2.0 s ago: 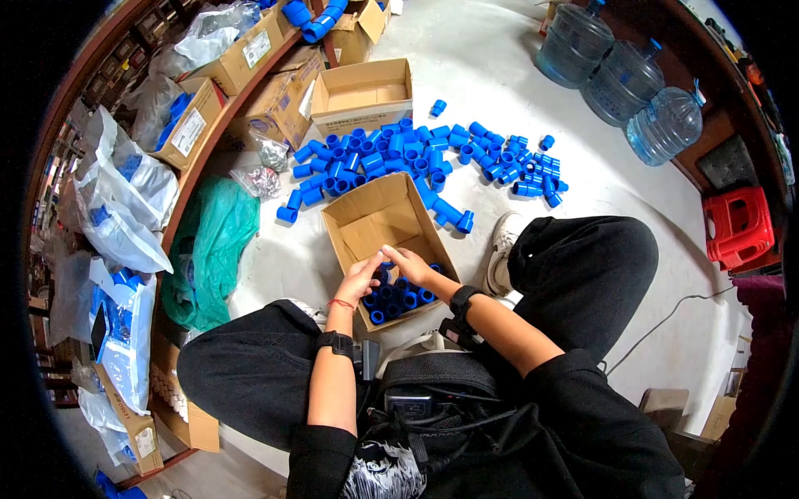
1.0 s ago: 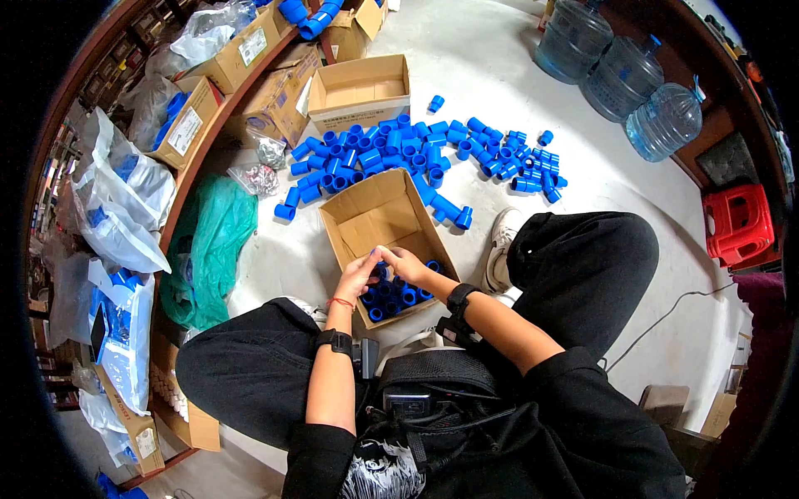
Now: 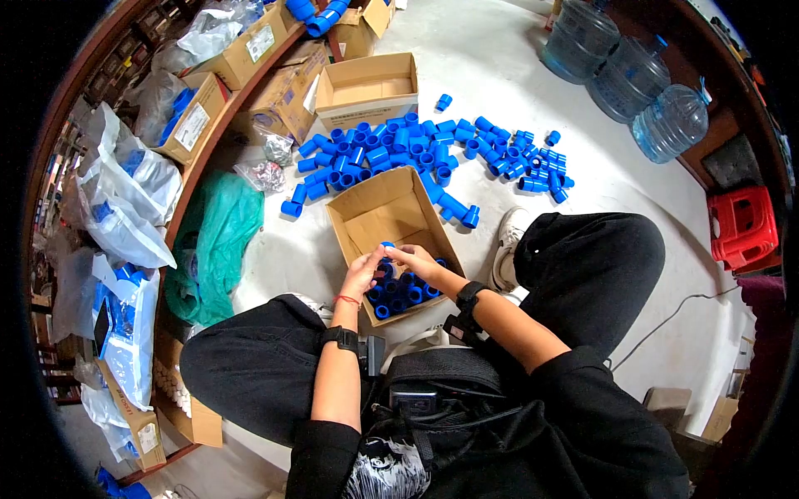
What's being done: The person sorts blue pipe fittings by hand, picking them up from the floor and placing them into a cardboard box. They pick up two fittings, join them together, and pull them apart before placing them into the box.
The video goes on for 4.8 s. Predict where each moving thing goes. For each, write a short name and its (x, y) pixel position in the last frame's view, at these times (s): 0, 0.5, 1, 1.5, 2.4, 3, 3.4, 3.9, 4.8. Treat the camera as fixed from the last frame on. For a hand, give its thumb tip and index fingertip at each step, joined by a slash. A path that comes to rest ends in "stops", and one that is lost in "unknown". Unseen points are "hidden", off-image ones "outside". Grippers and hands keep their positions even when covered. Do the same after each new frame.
blue pipe fitting: (387, 249) (388, 253) (398, 255) (401, 262) (400, 255) (400, 255) (405, 260) (407, 265) (400, 269)
left hand: (380, 246)/(384, 256) (381, 245)/(387, 254) (370, 228)/(376, 238) (331, 238)/(344, 242) (334, 241)/(344, 243) (375, 226)/(377, 229) (403, 241)/(396, 256) (411, 246)/(400, 262) (393, 236)/(390, 249)
right hand: (388, 249)/(389, 256) (389, 246)/(390, 252) (397, 259)/(401, 254) (402, 265)/(400, 256) (476, 216)/(477, 202) (473, 210)/(475, 207) (475, 202)/(483, 194) (496, 180)/(503, 173) (492, 169)/(495, 165)

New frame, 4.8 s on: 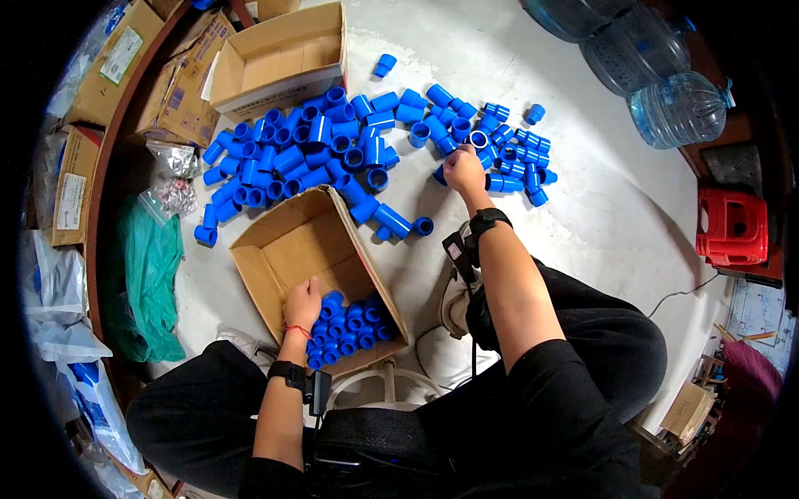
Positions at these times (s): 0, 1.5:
left hand: (314, 277)/(315, 287) (285, 294)/(297, 298)
right hand: (447, 166)/(451, 158) (417, 228)/(432, 204)

